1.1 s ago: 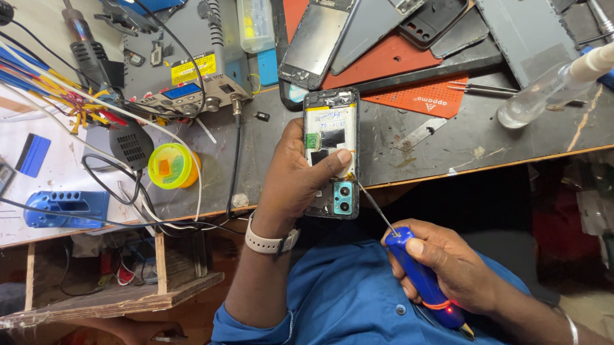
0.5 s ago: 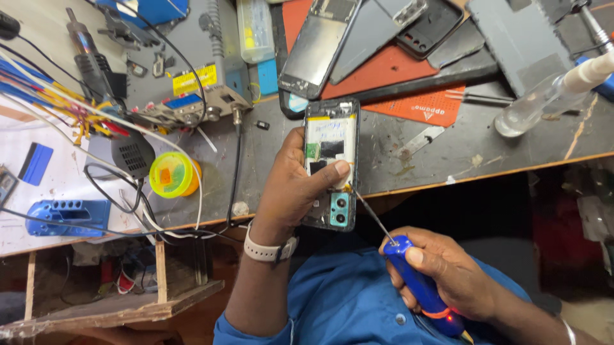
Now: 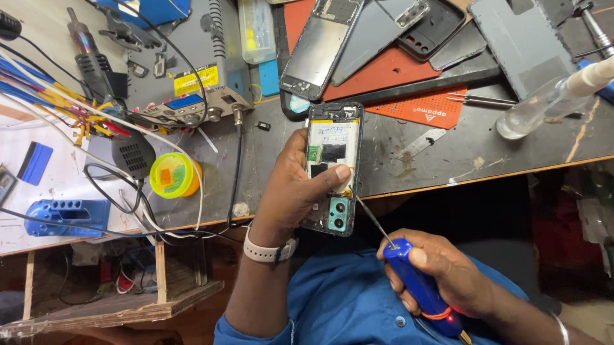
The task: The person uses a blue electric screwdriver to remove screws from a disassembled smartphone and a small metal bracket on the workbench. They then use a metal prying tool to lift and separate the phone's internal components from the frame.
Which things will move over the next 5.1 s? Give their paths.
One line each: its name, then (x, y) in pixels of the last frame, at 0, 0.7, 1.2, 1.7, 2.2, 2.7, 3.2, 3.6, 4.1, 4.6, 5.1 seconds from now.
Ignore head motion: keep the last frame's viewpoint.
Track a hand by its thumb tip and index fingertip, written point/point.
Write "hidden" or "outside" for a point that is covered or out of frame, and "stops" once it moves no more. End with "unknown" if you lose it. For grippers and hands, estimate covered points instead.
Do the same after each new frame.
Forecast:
disassembled smartphone: (332, 167) (333, 170) (336, 167) (332, 163) (335, 170) (340, 174) (341, 176) (341, 176) (341, 177) (334, 171) (347, 203)
blue electric screwdriver: (420, 286) (421, 284) (418, 281) (422, 289) (424, 282) (437, 276) (429, 280) (425, 280) (424, 279) (436, 276) (432, 247)
left hand: (346, 170)/(335, 132) (348, 170)/(334, 131) (351, 166)/(338, 128) (346, 163)/(334, 127) (350, 172)/(342, 129) (360, 193)/(342, 132) (362, 198)/(344, 136) (361, 197)/(343, 136) (360, 200)/(344, 138) (349, 178)/(339, 130) (351, 205)/(339, 175)
right hand: (414, 251)/(384, 261) (416, 247)/(385, 258) (415, 243)/(383, 250) (416, 257)/(383, 259) (412, 248)/(386, 255) (441, 243)/(402, 239) (418, 247)/(393, 253) (412, 248)/(390, 255) (411, 245)/(390, 255) (454, 248)/(400, 243) (410, 239)/(404, 209)

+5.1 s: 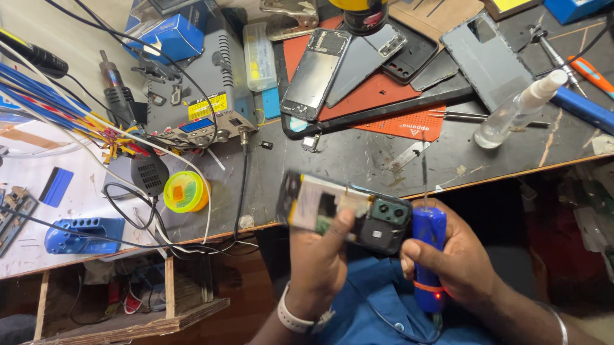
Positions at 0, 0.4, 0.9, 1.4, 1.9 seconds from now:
disassembled smartphone: (345, 213) (375, 249) (375, 260) (372, 226) (373, 231)
blue electric screwdriver: (429, 254) (466, 248) (466, 244) (436, 286) (430, 284)
left hand: (349, 214)/(337, 187) (328, 237)/(343, 232) (356, 241)/(361, 254) (346, 216)/(357, 219) (347, 221)/(357, 223)
right hand: (407, 247)/(401, 219) (435, 252)/(436, 216) (439, 245)/(443, 211) (420, 282)/(408, 264) (411, 272)/(397, 264)

